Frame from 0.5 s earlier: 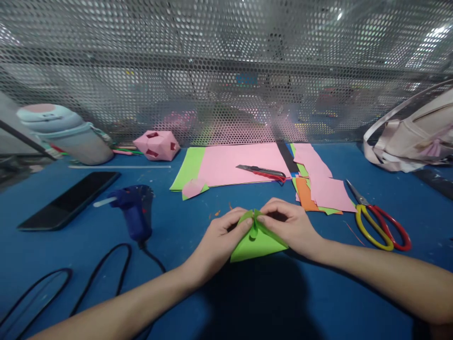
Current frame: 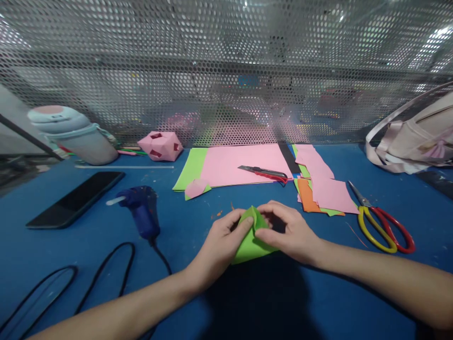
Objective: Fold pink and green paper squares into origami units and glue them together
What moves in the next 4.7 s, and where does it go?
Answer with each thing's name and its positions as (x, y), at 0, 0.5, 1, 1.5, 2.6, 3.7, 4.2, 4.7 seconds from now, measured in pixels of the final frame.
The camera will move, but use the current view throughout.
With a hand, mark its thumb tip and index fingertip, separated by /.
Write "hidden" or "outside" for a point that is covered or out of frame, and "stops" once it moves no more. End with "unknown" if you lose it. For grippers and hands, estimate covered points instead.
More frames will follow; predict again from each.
green folded paper: (252, 239) (252, 240) (251, 243) (254, 239) (255, 248) (259, 248) (259, 245) (257, 244)
left hand: (255, 217)/(257, 227) (253, 221)/(255, 227) (254, 220)/(256, 226) (253, 224)/(253, 230) (256, 226)/(253, 236) (258, 227)/(252, 236) (255, 228)/(258, 231) (251, 229)/(258, 230)
right hand: (256, 233)/(255, 219) (264, 222)/(263, 224) (259, 225)/(261, 228) (260, 223)/(259, 223) (262, 229)/(256, 225) (261, 227)/(260, 228) (262, 227)/(260, 229) (268, 229)/(257, 233)

